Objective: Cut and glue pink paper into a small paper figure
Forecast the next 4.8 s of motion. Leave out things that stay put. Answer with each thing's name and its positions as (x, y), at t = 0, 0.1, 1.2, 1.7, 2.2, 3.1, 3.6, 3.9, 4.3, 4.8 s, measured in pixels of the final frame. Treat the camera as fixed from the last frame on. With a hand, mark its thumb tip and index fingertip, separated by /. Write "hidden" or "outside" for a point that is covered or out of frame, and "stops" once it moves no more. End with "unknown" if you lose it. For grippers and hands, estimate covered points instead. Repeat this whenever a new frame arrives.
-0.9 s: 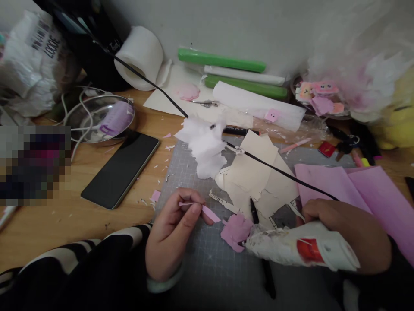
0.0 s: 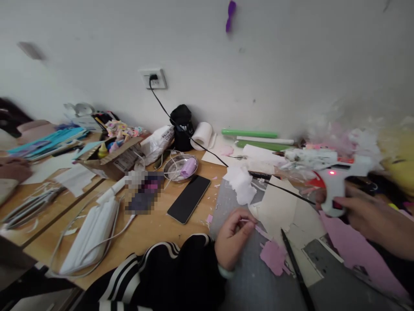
narrow pink paper strip: (260, 231) (261, 221) hidden hidden hidden hidden (266, 260) (267, 260) (267, 257) (268, 261)
left hand: (257, 221)/(255, 224) (275, 226)/(272, 228) (77, 101)/(82, 96) (97, 141)/(94, 136) unknown

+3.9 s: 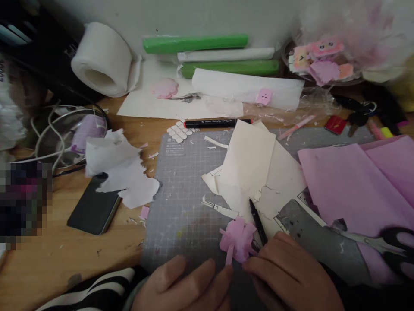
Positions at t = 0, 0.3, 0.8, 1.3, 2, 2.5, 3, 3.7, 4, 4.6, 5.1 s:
narrow pink paper strip: (230, 256) (229, 256) (229, 264) (229, 262) (230, 261) (233, 260) (235, 261) (236, 261) (233, 258) stops
left hand: (210, 296)/(223, 302) (217, 293)/(224, 294) (226, 286)/(231, 280) (232, 276)/(226, 283) (233, 277)/(237, 273) (228, 276)/(238, 269) (231, 268)/(232, 271) (228, 262)/(232, 265) (228, 262)/(230, 266) (223, 260)/(232, 256) (224, 257)/(232, 253)
right hand: (257, 262)/(246, 271) (252, 261)/(245, 272) (251, 265)/(245, 276) (239, 282)/(238, 289) (247, 255)/(243, 267) (248, 248)/(241, 259) (246, 250)/(240, 259) (253, 267)/(243, 267) (247, 262)/(236, 259) stops

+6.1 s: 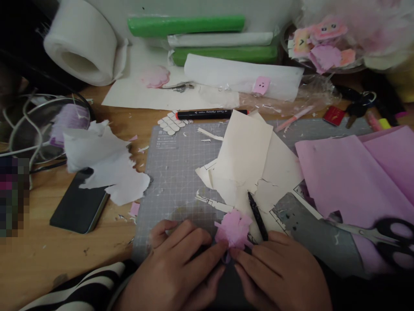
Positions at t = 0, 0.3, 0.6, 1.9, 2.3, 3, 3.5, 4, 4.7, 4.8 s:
pink paper figure: (234, 229) (234, 230) (234, 230) (237, 271) (235, 262) (230, 262) (231, 264) (225, 253) (228, 238) (227, 239)
narrow pink paper strip: (227, 257) (227, 256) (228, 256) (231, 238) (229, 233) (228, 234) (231, 233) (240, 274) (236, 274) (233, 274)
left hand: (218, 254)/(229, 248) (217, 255)/(229, 249) (214, 256)/(228, 253) (205, 259)/(215, 260) (206, 264)/(223, 256) (210, 249)/(213, 257) (213, 257)/(213, 262) (192, 258)/(212, 261) (203, 256)/(202, 224) (216, 264)/(215, 231)
right hand: (241, 257)/(232, 257) (241, 256)/(234, 257) (244, 258)/(237, 260) (253, 245)/(249, 262) (251, 239)/(246, 252) (246, 245)/(244, 259) (248, 246)/(245, 258) (251, 256)/(255, 275) (245, 249)/(245, 251) (243, 251)/(242, 252)

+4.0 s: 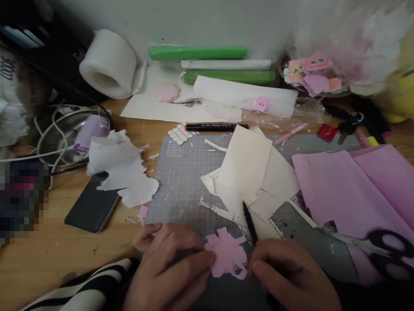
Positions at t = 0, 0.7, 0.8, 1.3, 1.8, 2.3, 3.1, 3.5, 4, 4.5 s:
pink paper figure: (227, 254) (230, 240) (229, 241) (222, 248) (220, 251) (219, 252) (223, 247) (225, 245) (222, 249) (219, 244)
narrow pink paper strip: (240, 273) (237, 273) (234, 273) (228, 279) (225, 282) (225, 284) (226, 281) (229, 280) (228, 281) (224, 277)
left hand: (197, 257)/(215, 260) (208, 253)/(207, 226) (219, 261)/(218, 232) (221, 264)/(224, 237) (219, 270)/(222, 239) (218, 274)/(222, 243) (225, 258)/(220, 237) (227, 259)/(220, 238) (223, 264)/(222, 234) (224, 258)/(218, 236)
right hand: (250, 258)/(254, 276) (245, 252)/(245, 254) (243, 253)/(242, 255) (238, 261)/(240, 268) (237, 264)/(241, 274) (236, 262)/(240, 270) (242, 257)/(238, 262) (244, 256)/(241, 265) (240, 258)/(246, 272) (237, 272)/(237, 257)

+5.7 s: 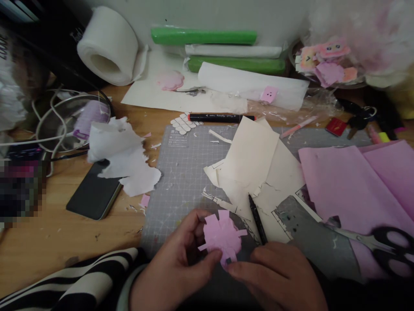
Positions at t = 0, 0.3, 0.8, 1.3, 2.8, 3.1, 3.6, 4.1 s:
pink paper figure: (222, 237) (222, 237) (229, 252) (232, 253) (235, 258) (234, 255) (236, 250) (239, 248)
narrow pink paper strip: (228, 263) (228, 266) (231, 282) (230, 286) (224, 290) (224, 286) (227, 284) (228, 279)
left hand: (225, 251)/(225, 227) (224, 250)/(222, 229) (225, 270)/(226, 241) (225, 268)/(224, 245) (224, 260)/(224, 246) (226, 256)/(223, 243) (225, 253)/(221, 236) (223, 255)/(222, 241)
right hand: (233, 276)/(222, 261) (238, 270)/(233, 268) (252, 255)/(241, 248) (247, 245)/(243, 253) (266, 242)/(262, 250) (278, 216)/(270, 218) (265, 244)/(252, 236) (253, 246)/(256, 255)

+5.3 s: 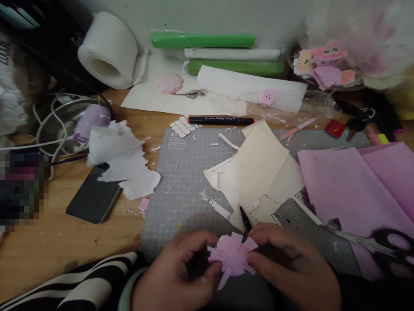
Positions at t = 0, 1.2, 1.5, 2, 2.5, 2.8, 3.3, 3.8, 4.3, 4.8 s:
narrow pink paper strip: (224, 280) (225, 226) (230, 230) (232, 230) (232, 229) (232, 225) (232, 222) (232, 222) (231, 223) (230, 225)
left hand: (219, 262)/(224, 260) (217, 241)/(215, 266) (219, 248)/(219, 271) (227, 272)/(228, 273) (224, 259)/(221, 282) (225, 259)/(221, 279) (222, 257)/(214, 268) (221, 250)/(220, 266) (218, 251)/(215, 267) (218, 254)/(219, 273)
right hand: (246, 252)/(252, 259) (275, 278)/(257, 276) (267, 240)/(254, 236) (250, 249)/(253, 258) (247, 252)/(250, 259) (250, 247)/(251, 258) (250, 243)/(253, 255) (250, 245)/(253, 254) (255, 267)/(247, 265) (243, 255)/(234, 258)

